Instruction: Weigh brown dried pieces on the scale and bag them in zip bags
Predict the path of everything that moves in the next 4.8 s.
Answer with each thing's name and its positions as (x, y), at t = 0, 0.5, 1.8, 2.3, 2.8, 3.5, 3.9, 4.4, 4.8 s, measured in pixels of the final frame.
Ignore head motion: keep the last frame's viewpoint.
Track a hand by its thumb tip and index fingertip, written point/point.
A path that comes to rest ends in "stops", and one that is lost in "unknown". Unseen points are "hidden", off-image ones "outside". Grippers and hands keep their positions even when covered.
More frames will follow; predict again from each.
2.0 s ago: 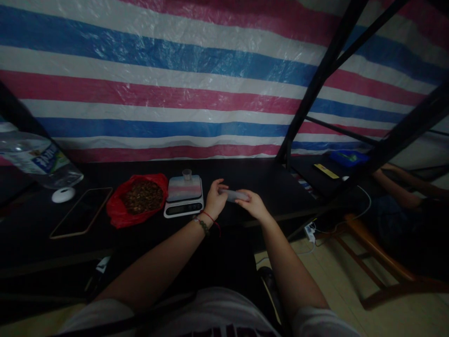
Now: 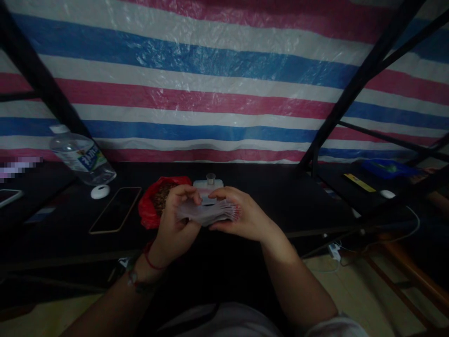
stack of clear zip bags: (208, 212) (201, 210) (207, 224) (203, 226) (209, 254) (217, 243) (215, 241) (211, 228) (220, 238)
left hand: (202, 215)/(196, 194) (193, 217)/(189, 210) (208, 220)/(216, 209) (199, 209)/(201, 203) (200, 225)/(206, 210) (203, 227)/(206, 211) (208, 224)/(211, 222) (205, 219)/(209, 220) (209, 220)/(215, 221)
right hand: (210, 229)/(207, 199) (214, 222)/(218, 214) (214, 223)/(209, 218) (214, 211)/(213, 209) (217, 219)/(210, 217) (216, 209)/(213, 211) (209, 220)/(203, 219) (202, 227)/(209, 199) (212, 218)/(217, 224)

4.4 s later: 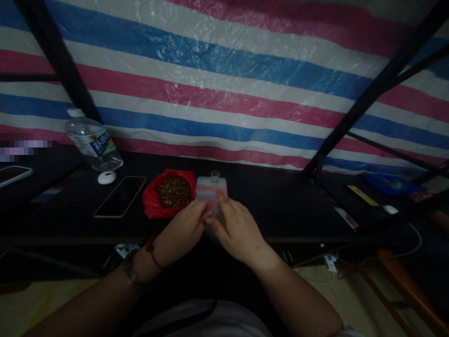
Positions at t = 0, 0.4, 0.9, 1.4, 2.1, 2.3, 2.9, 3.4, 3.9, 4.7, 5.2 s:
stack of clear zip bags: (214, 223) (223, 233) (221, 242) (219, 240) (220, 243) (219, 242) (215, 240) (214, 242) (216, 238) (217, 236) (220, 238)
left hand: (209, 213)/(213, 215) (213, 214)/(218, 216) (219, 220)/(218, 229) (217, 224)/(213, 231) (216, 226)/(211, 236) (214, 225)/(204, 237) (214, 223)/(201, 233) (213, 221)/(201, 231) (212, 215)/(207, 226) (214, 218)/(208, 230) (214, 216)/(204, 233)
right hand: (206, 220)/(215, 194) (217, 212)/(221, 219) (217, 218)/(226, 231) (214, 219)/(222, 230) (214, 222)/(223, 235) (214, 221)/(221, 234) (211, 218)/(219, 230) (212, 215)/(218, 228) (213, 213)/(221, 226) (220, 213)/(231, 225) (221, 212)/(234, 224)

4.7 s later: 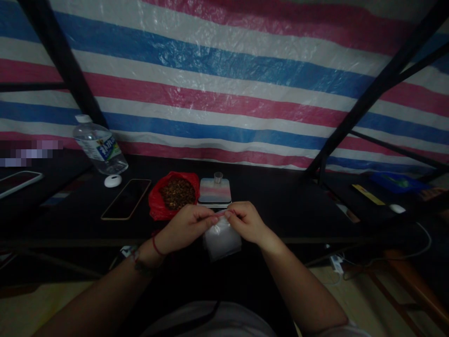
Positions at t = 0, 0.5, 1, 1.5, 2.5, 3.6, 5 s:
stack of clear zip bags: (222, 237) (225, 239) (220, 237) (223, 236) (247, 198) (257, 201) (259, 200)
left hand: (219, 219)/(213, 231) (219, 217)/(209, 234) (215, 217)/(200, 234) (223, 219)/(228, 213) (202, 200)/(202, 194) (186, 190)/(187, 186) (182, 191)/(184, 188)
right hand: (224, 214)/(235, 226) (225, 213)/(238, 225) (224, 215)/(223, 225) (222, 214)/(214, 220) (253, 185)/(248, 193) (267, 190)/(266, 193) (223, 218)/(219, 213)

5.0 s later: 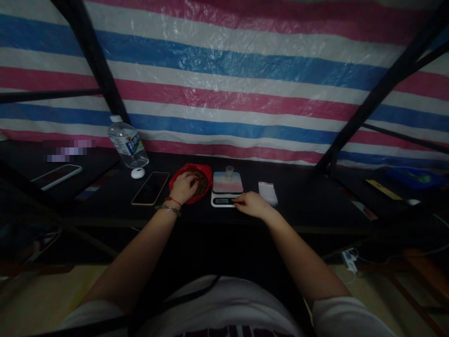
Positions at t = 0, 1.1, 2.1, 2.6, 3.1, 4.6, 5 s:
small clear plastic cup: (229, 171) (229, 171) (233, 174) (246, 172) stops
left hand: (198, 182)/(199, 179) (201, 182)/(199, 180) (203, 171)/(201, 171) (207, 166)/(204, 167) (202, 166)/(198, 171) (237, 183)/(239, 185) (232, 176)/(236, 174)
right hand: (236, 206)/(232, 202) (248, 186)/(249, 194) (234, 174)/(234, 168) (244, 172)/(246, 167) stops

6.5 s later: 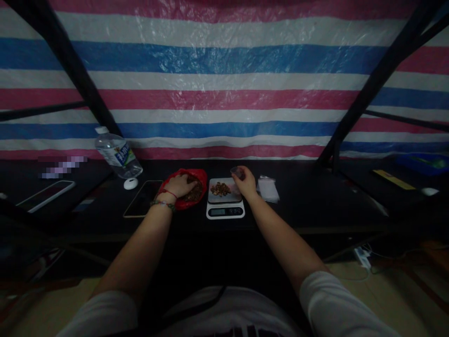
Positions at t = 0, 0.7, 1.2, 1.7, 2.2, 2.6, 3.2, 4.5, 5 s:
small clear plastic cup: (236, 174) (231, 182) (231, 181) (232, 184) (232, 183) (234, 177) (226, 178) (230, 179) (230, 179)
handful of brown dried pieces: hidden hidden hidden hidden hidden (208, 164) (222, 166) (232, 173) (232, 177)
left hand: (196, 181)/(190, 180) (199, 179)/(192, 179) (195, 175)/(190, 178) (195, 177)/(191, 179) (196, 175)/(191, 180) (207, 151)/(208, 160) (221, 154)/(223, 161) (230, 155)/(236, 164) (225, 153)/(241, 156)
right hand: (233, 175)/(236, 168) (230, 182)/(232, 172) (237, 175)/(238, 169) (230, 181)/(230, 175) (230, 181)/(230, 176) (231, 179)/(232, 173) (225, 181)/(226, 175) stops

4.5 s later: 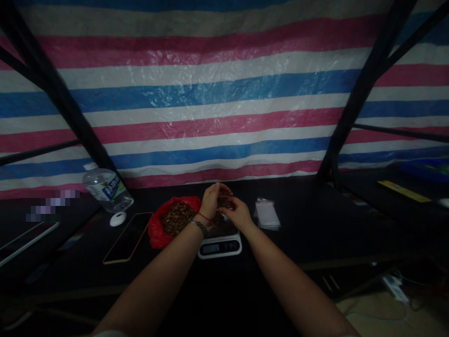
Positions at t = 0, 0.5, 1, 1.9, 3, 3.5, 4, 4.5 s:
left hand: (219, 183)/(228, 191) (213, 183)/(233, 183) (192, 205)/(193, 207) (195, 203)/(193, 200) (190, 202)/(195, 200) (185, 206)/(188, 205) (221, 201)/(224, 202) (228, 203)/(231, 203)
right hand: (219, 209)/(221, 202) (220, 208)/(222, 199) (225, 209)/(227, 203) (241, 186)/(238, 186) (241, 194)/(238, 194) (240, 194)/(237, 194) (239, 193)/(236, 194) (235, 193)/(231, 194)

